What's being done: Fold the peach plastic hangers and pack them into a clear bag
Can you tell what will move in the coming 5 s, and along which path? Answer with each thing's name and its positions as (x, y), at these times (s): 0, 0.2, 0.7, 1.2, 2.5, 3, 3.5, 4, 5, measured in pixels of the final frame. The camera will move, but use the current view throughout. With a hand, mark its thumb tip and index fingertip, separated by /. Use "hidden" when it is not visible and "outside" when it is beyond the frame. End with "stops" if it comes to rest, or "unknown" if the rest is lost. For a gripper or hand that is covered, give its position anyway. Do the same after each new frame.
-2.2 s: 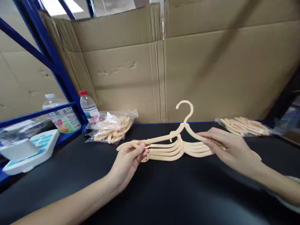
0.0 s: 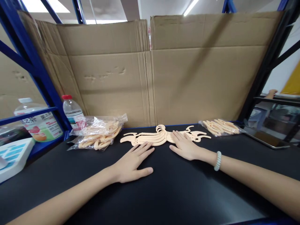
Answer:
left hand: (152, 171)/(155, 150) (151, 169)/(156, 149) (151, 170)/(155, 150) (145, 160)/(141, 167) (146, 164)/(145, 170) (148, 166)/(141, 171) (145, 166)/(147, 169) (145, 166)/(147, 168) (148, 167)/(153, 159)
right hand: (169, 146)/(170, 134) (169, 144)/(170, 133) (180, 146)/(174, 145) (182, 152)/(188, 156) (185, 156)/(183, 156) (188, 151)/(186, 150) (193, 148)/(188, 140) (188, 143)/(185, 141) (187, 140)/(187, 141)

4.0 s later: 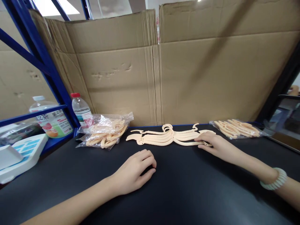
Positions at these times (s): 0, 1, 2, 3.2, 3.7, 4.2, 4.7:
peach plastic folding hanger: (173, 139) (173, 135) (170, 137) (175, 154) (172, 173) (172, 174) (171, 170)
left hand: (153, 169)/(155, 172) (156, 170)/(161, 162) (153, 155)/(155, 146) (153, 152)/(152, 146) (163, 159)/(163, 156) (166, 164)/(167, 152) (162, 161)/(161, 151)
right hand: (199, 145)/(195, 143) (198, 142)/(198, 143) (199, 145)/(192, 144) (197, 140)/(193, 136) (181, 171)/(179, 169) (181, 180)/(166, 169) (184, 188)/(167, 167)

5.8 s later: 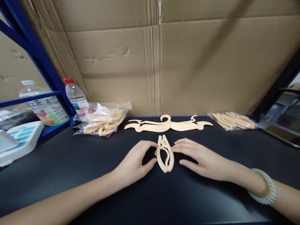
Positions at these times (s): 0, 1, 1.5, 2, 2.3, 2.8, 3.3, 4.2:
left hand: (156, 158)/(160, 148) (153, 154)/(158, 145) (152, 153)/(157, 147) (153, 154)/(159, 151) (152, 153)/(159, 151) (151, 153)/(157, 151) (150, 151)/(155, 145) (147, 143)/(143, 125)
right hand: (181, 162)/(168, 153) (182, 164)/(168, 152) (186, 157)/(177, 153) (186, 156)/(177, 153) (194, 134)/(187, 126) (195, 132)/(189, 129) (194, 129)/(194, 130) (194, 132)/(189, 132)

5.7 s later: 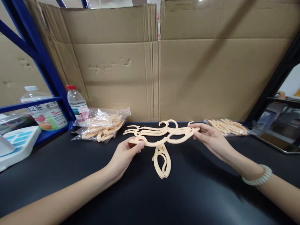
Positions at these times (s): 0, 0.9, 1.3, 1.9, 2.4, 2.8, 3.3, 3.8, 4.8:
peach plastic folding hanger: (162, 161) (162, 161) (162, 161) (162, 161) (162, 161) (162, 161) (163, 159) (162, 158) (157, 153)
peach plastic folding hanger: (167, 138) (173, 158) (174, 155) (175, 157) (171, 157) (171, 159) (182, 150) (181, 162) (173, 154)
left hand: (147, 142)/(143, 146) (162, 163)/(161, 141) (163, 170)/(165, 141) (164, 179)/(171, 160) (165, 175)/(171, 157) (164, 177)/(172, 156) (159, 181)/(169, 167) (162, 191)/(174, 178) (157, 183)/(170, 174)
right hand: (193, 132)/(189, 127) (175, 152)/(173, 151) (177, 148)/(174, 146) (177, 152)/(175, 148) (177, 155)/(169, 149) (176, 158)/(169, 153) (183, 142)/(177, 135) (187, 150)/(179, 141) (178, 169)/(164, 158)

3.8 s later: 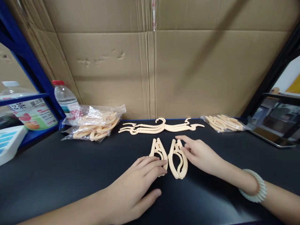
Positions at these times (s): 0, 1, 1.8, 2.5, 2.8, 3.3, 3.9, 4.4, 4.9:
peach plastic folding hanger: (158, 156) (152, 152) (152, 155) stops
peach plastic folding hanger: (178, 159) (169, 152) stops
left hand: (157, 191)/(171, 178) (152, 183)/(166, 173) (146, 153)/(150, 148) (146, 153)/(149, 149) (143, 146)/(144, 143) (140, 141)/(137, 133) (142, 142)/(142, 137) (142, 142)/(143, 137) (142, 141)/(141, 135)
right hand: (183, 147)/(176, 139) (175, 167)/(160, 157) (187, 136)/(181, 129) (187, 133)/(186, 136) (190, 128)/(188, 128) (190, 129)/(187, 128) (190, 131)/(185, 130) (192, 130)/(189, 130) (189, 130)/(186, 124)

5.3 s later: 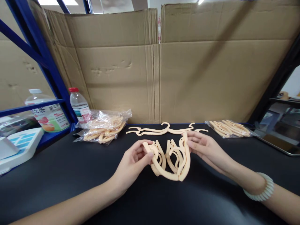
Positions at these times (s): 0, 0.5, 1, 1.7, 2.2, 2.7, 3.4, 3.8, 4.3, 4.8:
peach plastic folding hanger: (158, 158) (158, 158) (158, 158) (158, 158) (158, 158) (155, 156) (152, 157) stops
peach plastic folding hanger: (174, 157) (174, 157) (174, 157) (174, 157) (174, 157) (170, 155) stops
peach plastic folding hanger: (172, 162) (171, 166) (169, 169) (171, 169) (192, 157) (188, 157) stops
peach plastic folding hanger: (168, 130) (168, 130) (168, 130) (168, 130) (168, 130) (168, 130) (168, 130) (171, 131) (171, 130) (174, 120)
left hand: (156, 153)/(154, 145) (163, 162)/(158, 159) (164, 165)/(163, 160) (161, 162)/(162, 154) (158, 169)/(165, 158) (164, 194)/(174, 170) (150, 153)/(153, 151) (151, 153)/(152, 152) (150, 151)/(152, 149) (143, 145)/(142, 137)
right hand: (187, 142)/(182, 136) (174, 167)/(175, 167) (175, 171)/(175, 174) (176, 166)/(168, 166) (194, 151)/(187, 137) (189, 151)/(183, 144) (195, 136)/(188, 132) (194, 139)/(188, 135) (193, 137)/(193, 138) (195, 133)/(194, 131)

